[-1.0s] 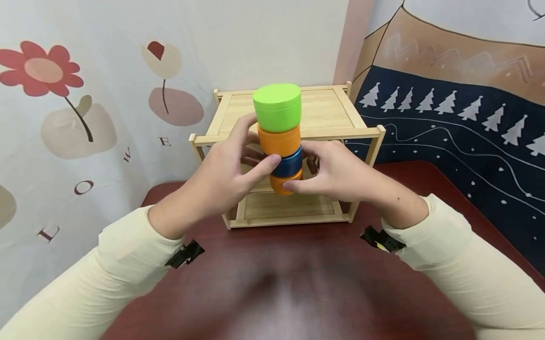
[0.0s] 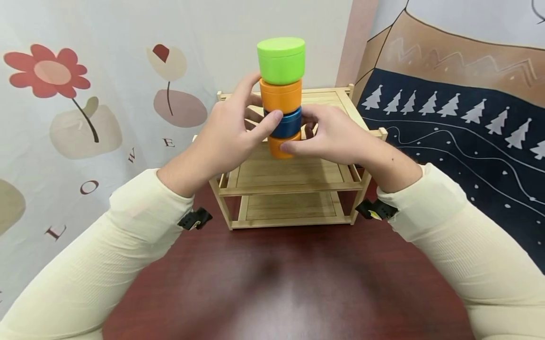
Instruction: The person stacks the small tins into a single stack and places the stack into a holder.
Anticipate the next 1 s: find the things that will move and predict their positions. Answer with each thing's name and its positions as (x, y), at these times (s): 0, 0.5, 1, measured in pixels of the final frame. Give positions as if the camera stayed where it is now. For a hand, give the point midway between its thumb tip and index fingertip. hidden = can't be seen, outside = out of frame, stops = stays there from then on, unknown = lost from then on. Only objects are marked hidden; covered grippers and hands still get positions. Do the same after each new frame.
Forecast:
stack of green, orange and blue tins: (282, 97) (283, 86) hidden
left hand: (270, 91) (271, 80) unknown
right hand: (274, 135) (272, 120) unknown

